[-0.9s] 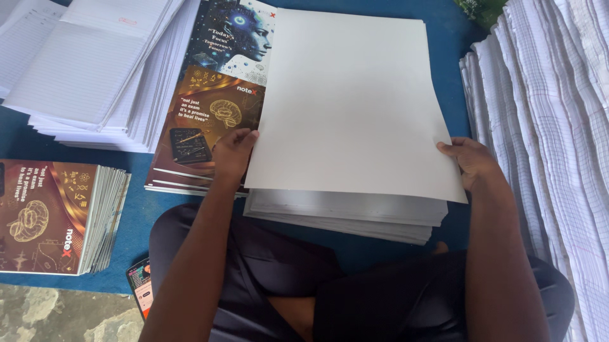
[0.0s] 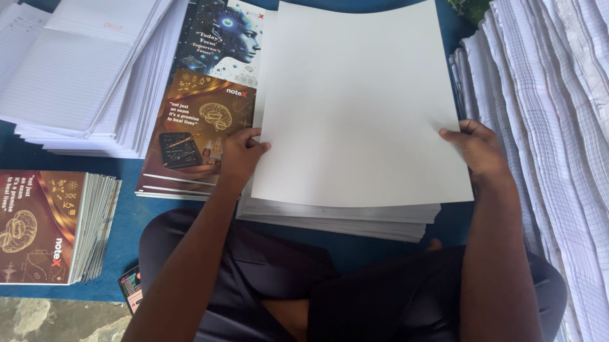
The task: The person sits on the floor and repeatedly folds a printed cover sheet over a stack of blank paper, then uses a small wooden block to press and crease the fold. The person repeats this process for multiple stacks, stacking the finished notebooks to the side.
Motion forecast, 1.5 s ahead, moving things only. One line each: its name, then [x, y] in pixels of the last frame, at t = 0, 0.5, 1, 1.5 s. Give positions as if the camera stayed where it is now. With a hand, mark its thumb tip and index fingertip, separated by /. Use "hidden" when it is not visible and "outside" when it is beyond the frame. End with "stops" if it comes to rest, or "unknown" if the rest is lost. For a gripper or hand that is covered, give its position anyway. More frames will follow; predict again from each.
printed cover sheet with white back: [360, 106] [388, 106] [377, 106] [353, 102]
left hand: [270, 146]/[264, 133] [294, 150]/[284, 138] [300, 153]/[285, 154] [304, 151]/[290, 147]
right hand: [440, 133]/[443, 130] [487, 104]/[470, 112] [477, 91]/[449, 76] [413, 114]/[415, 79]

